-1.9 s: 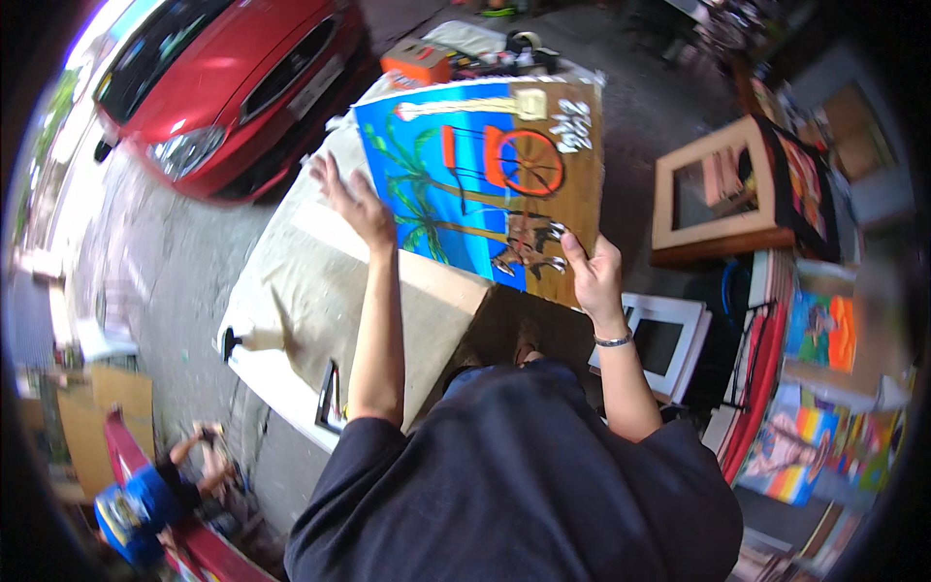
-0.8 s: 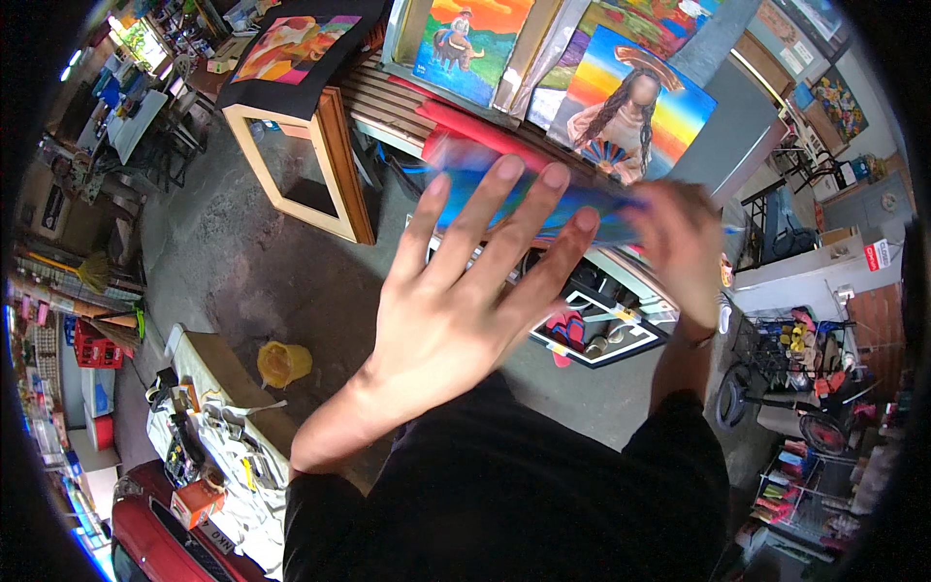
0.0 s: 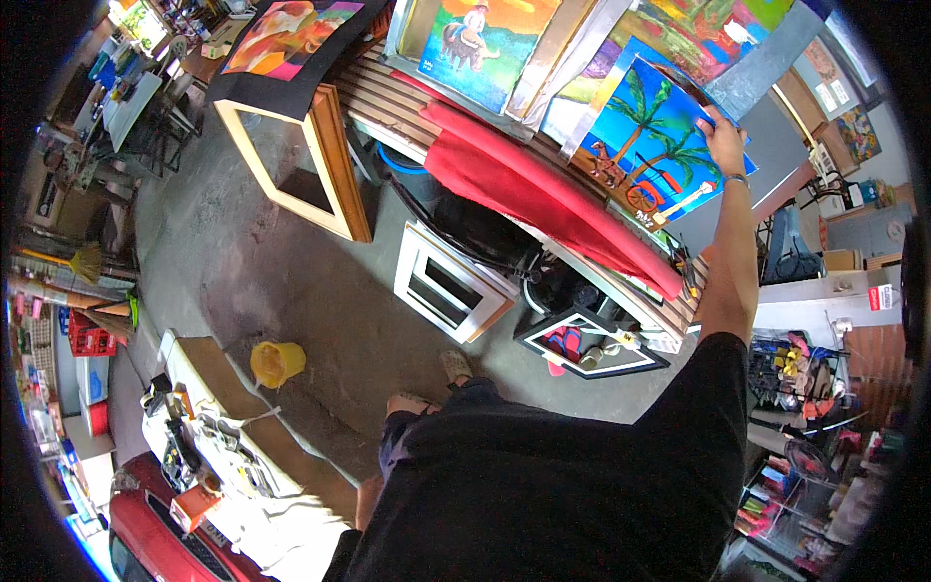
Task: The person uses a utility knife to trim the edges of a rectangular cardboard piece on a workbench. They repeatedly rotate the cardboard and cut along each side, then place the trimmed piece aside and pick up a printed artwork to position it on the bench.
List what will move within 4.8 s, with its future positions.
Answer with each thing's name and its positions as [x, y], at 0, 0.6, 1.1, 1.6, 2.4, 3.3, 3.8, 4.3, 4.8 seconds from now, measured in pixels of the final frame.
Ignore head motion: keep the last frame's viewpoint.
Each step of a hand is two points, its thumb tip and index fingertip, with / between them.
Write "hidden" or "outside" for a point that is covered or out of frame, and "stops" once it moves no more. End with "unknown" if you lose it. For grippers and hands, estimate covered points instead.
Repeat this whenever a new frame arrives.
blue palm tree and horse cart painting: [655, 145] [654, 123] [654, 123] [654, 123] hidden hidden hidden hidden hidden
buffalo painting on canvas-covered board: [483, 39] [483, 39] [506, 33] [464, 18] [304, 368] outside outside outside outside
yellow utility knife: [244, 488] [244, 488] [244, 488] [244, 488] [244, 488] [244, 488] [252, 482] [272, 541] [319, 570]
left hand: [376, 475]/[379, 473] [343, 423]/[349, 421] [282, 429]/[291, 433] [284, 388]/[293, 393] [297, 446]/[296, 428] outside outside outside outside
right hand: [699, 120]/[706, 113] [565, 43]/[578, 34] [549, 60]/[557, 58] [520, 33]/[525, 33] [309, 348]/[300, 358] [320, 549]/[318, 545] [254, 468]/[246, 466] [277, 536]/[270, 530] [321, 563]/[316, 561]

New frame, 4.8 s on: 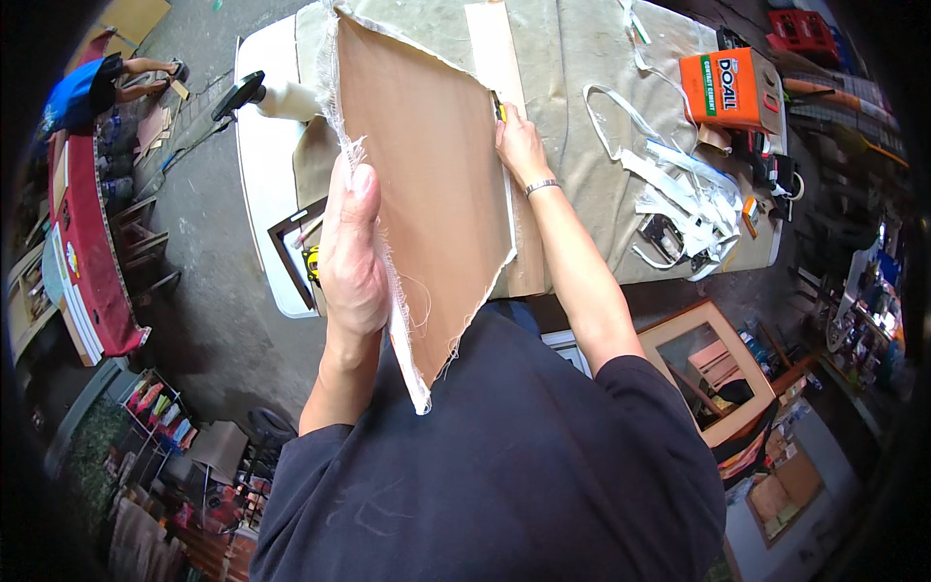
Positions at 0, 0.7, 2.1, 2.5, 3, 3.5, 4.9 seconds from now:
buffalo painting on canvas-covered board: [429, 196] [416, 190] [413, 213] [416, 206] [404, 201] [406, 201] [346, 232]
yellow utility knife: [500, 112] [501, 120] [537, 263] [504, 111] [499, 111] [505, 157] [536, 162]
left hand: [353, 175]/[382, 129] [357, 180]/[378, 132] [344, 176]/[378, 142] [348, 170]/[380, 136] [359, 183]/[376, 144] [351, 172]/[377, 136] [249, 273]/[252, 240]
right hand: [502, 122]/[507, 110] [501, 131]/[504, 120] [533, 262]/[540, 240] [503, 121]/[508, 109] [500, 120]/[504, 107] [506, 171]/[512, 153] [515, 161]/[523, 163]

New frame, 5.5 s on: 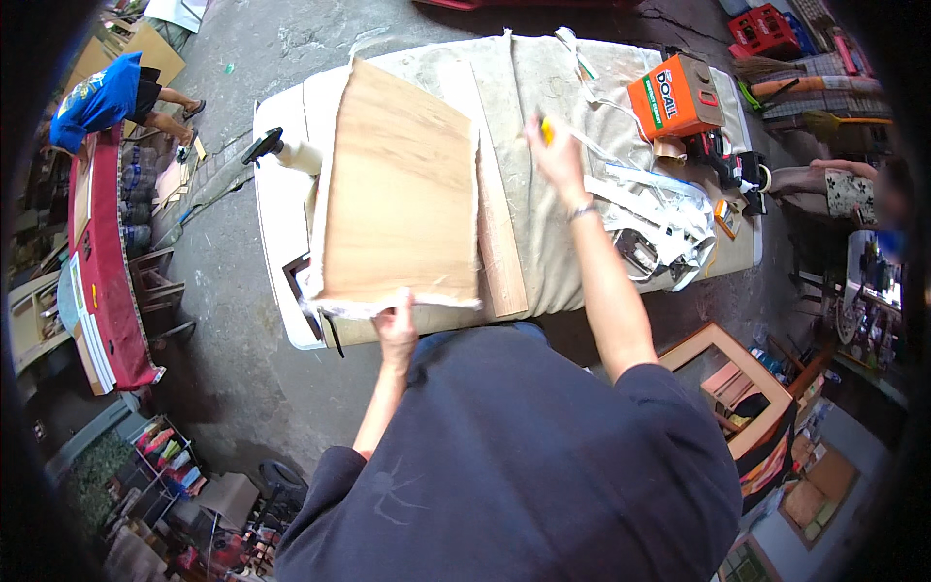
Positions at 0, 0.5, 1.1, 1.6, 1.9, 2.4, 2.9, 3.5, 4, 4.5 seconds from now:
buffalo painting on canvas-covered board: [400, 196] [443, 206] [443, 206] [451, 204] [449, 188] [444, 186] [441, 184] [445, 188] [446, 192] [432, 202]
yellow utility knife: [547, 132] [516, 235] [500, 159] [502, 163] [486, 125] [481, 125] [488, 159] [499, 215] [506, 256] [532, 240]
left hand: [404, 293]/[404, 291] [380, 259]/[392, 250] [425, 243]/[407, 231] [444, 233]/[424, 226] [432, 215]/[423, 193] [438, 217]/[428, 191] [433, 218]/[427, 193] [434, 213]/[430, 188] [435, 211]/[428, 186] [411, 223]/[395, 194]
right hand: [532, 123]/[541, 134] [505, 234]/[512, 229] [486, 160]/[487, 155] [489, 161]/[495, 159] [482, 131]/[491, 126] [479, 128]/[483, 128] [486, 159]/[489, 158] [497, 218]/[501, 213] [504, 259]/[508, 250] [526, 245]/[532, 231]

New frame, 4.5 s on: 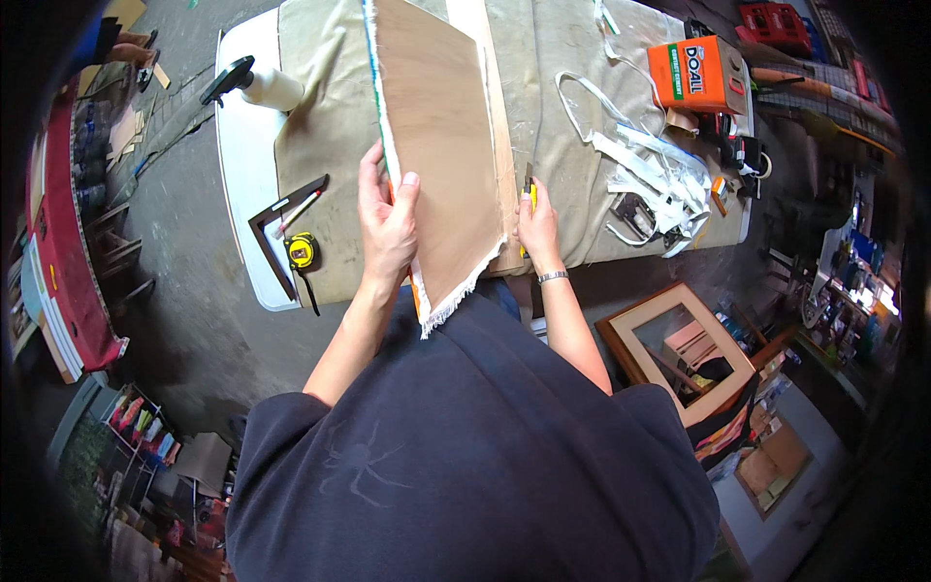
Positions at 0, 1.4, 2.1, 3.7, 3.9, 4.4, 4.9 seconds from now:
buffalo painting on canvas-covered board: [441, 153] [441, 140] [447, 119] [442, 121] [446, 121] [453, 130] [454, 142]
yellow utility knife: [531, 192] [514, 100] [472, 50] [472, 45] [475, 52] [495, 162] [526, 230]
left hand: [416, 177]/[394, 140] [392, 148]/[393, 123] [429, 151]/[419, 122] [416, 154]/[412, 124] [423, 147]/[418, 118] [432, 146]/[427, 113] [419, 145]/[419, 129]
right hand: [524, 197]/[531, 182] [507, 103]/[518, 89] [473, 52]/[477, 51] [473, 49]/[476, 44] [473, 58]/[476, 54] [494, 165]/[497, 155] [522, 229]/[534, 216]

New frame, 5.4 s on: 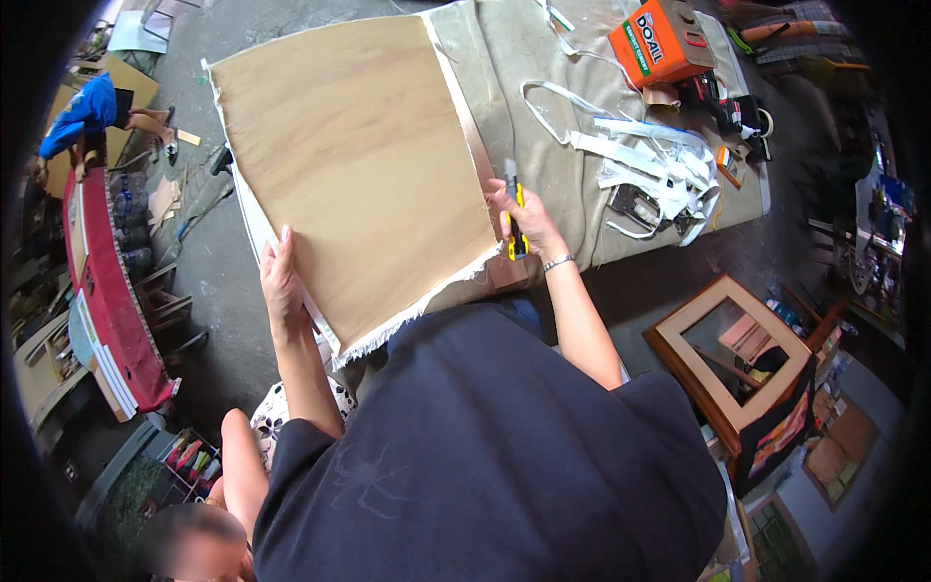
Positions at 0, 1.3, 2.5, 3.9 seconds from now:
buffalo painting on canvas-covered board: [356, 182] [452, 147] [379, 185] [359, 200]
yellow utility knife: [515, 211] [667, 129] [697, 127] [521, 170]
trimmed white canvas strip: [468, 128] [618, 111] hidden hidden
left hand: [284, 231]/[296, 217] [372, 244]/[370, 226] [323, 285]/[323, 260] [312, 237]/[293, 201]
right hand: [497, 196]/[491, 189] [652, 125]/[653, 122] [686, 122]/[692, 124] [509, 151]/[522, 140]

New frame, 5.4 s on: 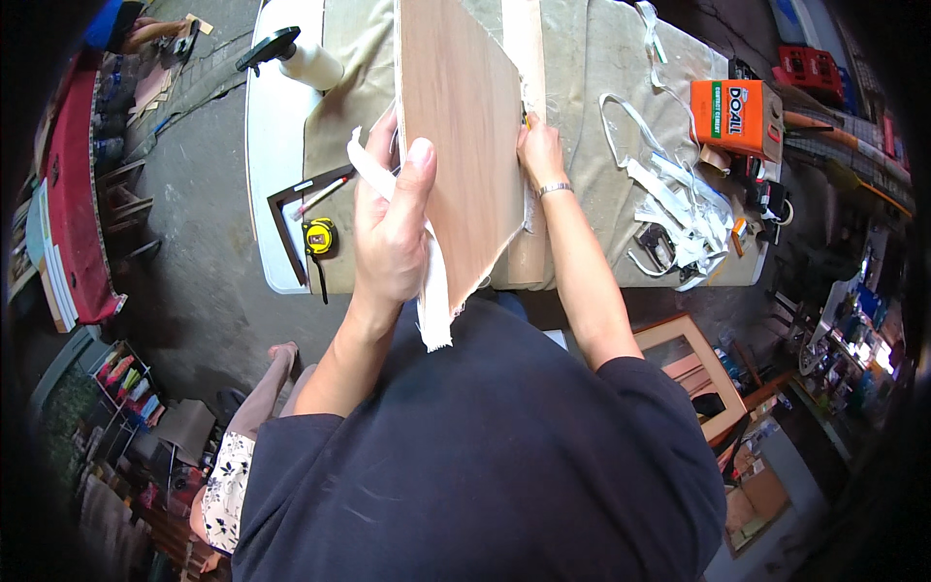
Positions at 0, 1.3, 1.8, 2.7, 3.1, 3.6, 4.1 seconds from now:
buffalo painting on canvas-covered board: [458, 153] [472, 161] [467, 141] [460, 139] [461, 148] [463, 155] [467, 172]
yellow utility knife: [527, 119] [538, 106] [547, 69] [524, 86] [524, 101] [528, 175] [528, 233]
right hand: [525, 126]/[528, 122] [536, 115]/[540, 103] [525, 80]/[555, 63] [523, 93]/[527, 88] [524, 110]/[527, 105] [528, 186]/[532, 169] [528, 242]/[532, 224]

